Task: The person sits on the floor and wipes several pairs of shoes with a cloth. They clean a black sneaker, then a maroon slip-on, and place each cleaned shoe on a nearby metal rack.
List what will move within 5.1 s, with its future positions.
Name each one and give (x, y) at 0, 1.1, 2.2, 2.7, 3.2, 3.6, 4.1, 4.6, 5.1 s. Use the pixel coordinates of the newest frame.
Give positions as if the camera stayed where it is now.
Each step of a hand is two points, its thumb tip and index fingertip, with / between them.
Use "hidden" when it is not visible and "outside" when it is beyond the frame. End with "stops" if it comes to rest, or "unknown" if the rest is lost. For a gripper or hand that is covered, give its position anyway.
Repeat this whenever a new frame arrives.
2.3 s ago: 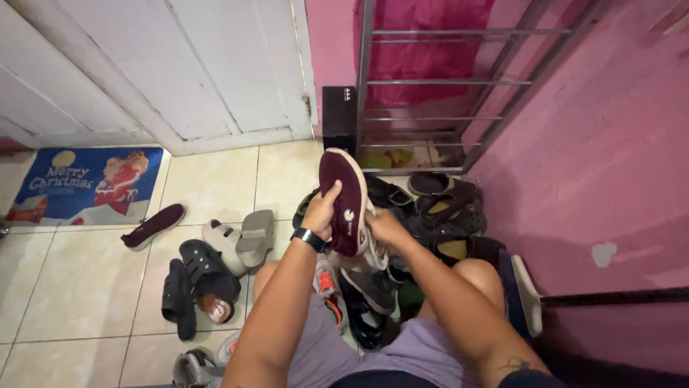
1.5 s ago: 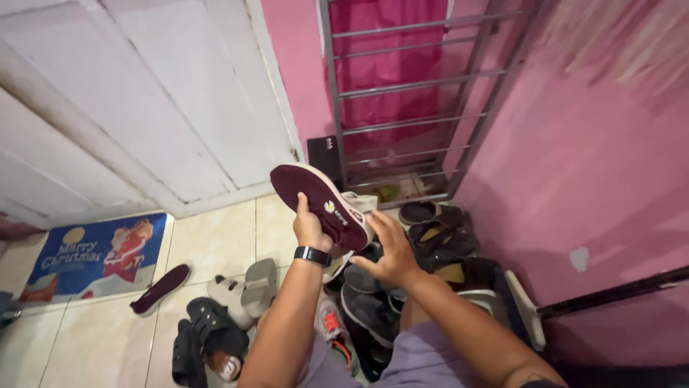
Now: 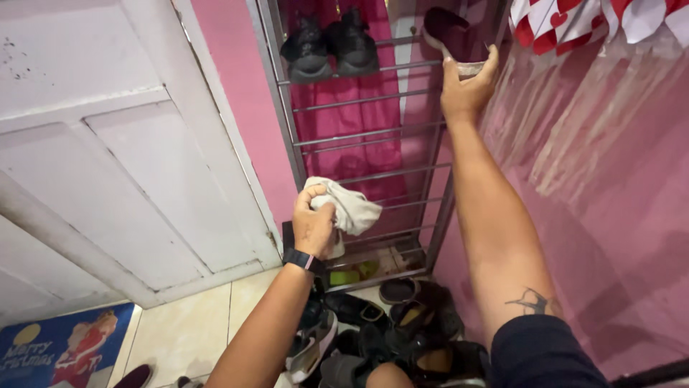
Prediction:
maroon slip-on shoe: (129, 380) (129, 380) (129, 380) (129, 380) (129, 380) (129, 380) (129, 380) (215, 270) (310, 276)
white cloth: (342, 210) (323, 221) (162, 356) (206, 376) (234, 348) (242, 326) (250, 301) (292, 299) (376, 327)
left hand: (332, 204)/(326, 189) (312, 219)/(307, 207) outside outside/(169, 381) (209, 345)/(197, 341) (215, 333)/(202, 323) (206, 291)/(200, 280) (195, 288)/(198, 289) (283, 304)/(275, 298)
right hand: (448, 58)/(494, 44) (441, 49)/(487, 36) (169, 353)/(164, 345) (213, 379)/(222, 345) (236, 351)/(248, 325) (239, 329)/(251, 304) (252, 305)/(264, 281) (296, 304)/(303, 286) (385, 313)/(377, 316)

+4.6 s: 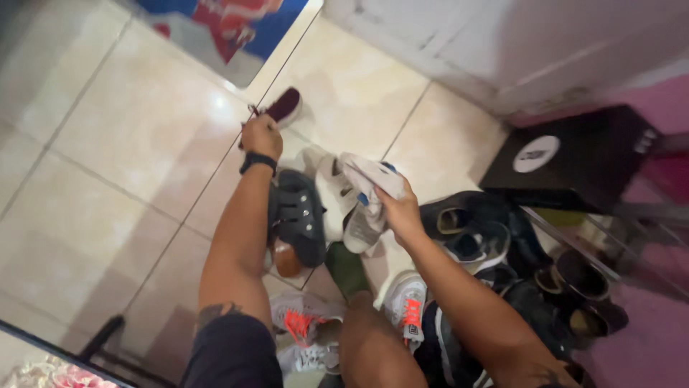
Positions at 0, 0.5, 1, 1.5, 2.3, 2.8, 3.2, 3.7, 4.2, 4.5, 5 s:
maroon slip-on shoe: (276, 112) (369, 162) (452, 213) (450, 197) (430, 207) (372, 193) (380, 209) (380, 199) (361, 186) (362, 192) (359, 184)
white cloth: (372, 183) (438, 245) (506, 225) (523, 204) (505, 205) (463, 180) (441, 187) (428, 216) (407, 208) (440, 198) (407, 220)
left hand: (269, 125)/(272, 128) (361, 183)/(356, 174) (462, 251)/(467, 240) (468, 242)/(464, 217) (470, 213)/(462, 201) (403, 180)/(402, 178) (412, 195)/(409, 193) (406, 186)/(399, 188) (384, 175)/(375, 176) (384, 175)/(378, 176) (382, 169)/(379, 172)
right hand: (376, 190)/(388, 175) (456, 237)/(442, 235) (495, 218)/(472, 210) (497, 198)/(514, 188) (490, 199)/(493, 188) (489, 187)/(472, 179) (425, 196)/(453, 173) (423, 227)/(431, 201) (408, 224)/(414, 202) (435, 210)/(454, 189) (415, 234)/(417, 211)

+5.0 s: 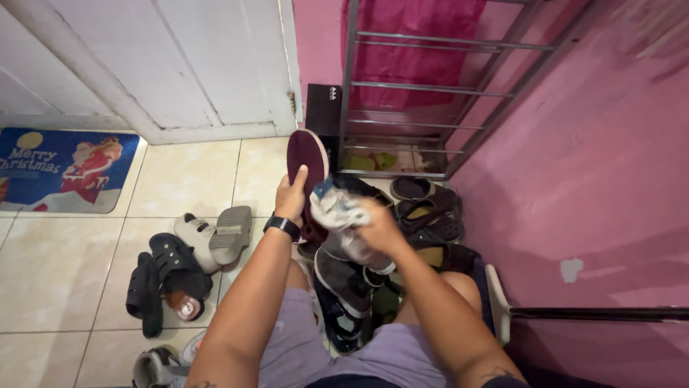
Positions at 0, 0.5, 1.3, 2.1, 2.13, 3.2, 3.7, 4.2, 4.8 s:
maroon slip-on shoe: (308, 181) (320, 189) (322, 189) (318, 194) (323, 196) (290, 183) (302, 185) (357, 217) (315, 195)
white cloth: (340, 212) (343, 197) (346, 204) (359, 193) (367, 189) (353, 191) (354, 189) (372, 187) (338, 193)
left hand: (305, 166)/(307, 169) (318, 175)/(313, 181) (319, 174)/(318, 180) (308, 175)/(310, 181) (317, 178)/(312, 183) (258, 172)/(280, 162) (296, 169)/(303, 169) (363, 230)/(358, 209) (313, 175)/(315, 180)
right hand: (352, 224)/(348, 201) (344, 219)/(347, 197) (352, 219)/(354, 200) (361, 201)/(366, 184) (365, 197)/(370, 180) (327, 217)/(353, 184) (332, 213)/(354, 184) (373, 214)/(378, 182) (335, 216)/(343, 196)

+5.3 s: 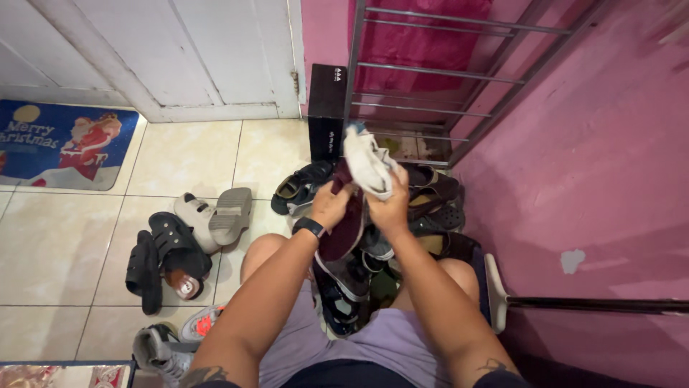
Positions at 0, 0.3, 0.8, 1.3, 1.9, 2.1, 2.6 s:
maroon slip-on shoe: (344, 213) (307, 177) (350, 209) (354, 193) (333, 189) (324, 183) (308, 179)
white cloth: (368, 163) (337, 196) (355, 182) (389, 155) (359, 197) (363, 211) (355, 215)
left hand: (352, 182)/(349, 185) (304, 158)/(308, 160) (358, 203)/(347, 199) (359, 196)/(348, 188) (336, 169)/(329, 172) (321, 161)/(320, 166) (294, 152)/(299, 155)
right hand: (366, 183)/(379, 164) (352, 224)/(344, 205) (360, 201)/(370, 180) (389, 173)/(410, 148) (355, 200)/(354, 188) (363, 209)/(363, 198) (352, 220)/(350, 206)

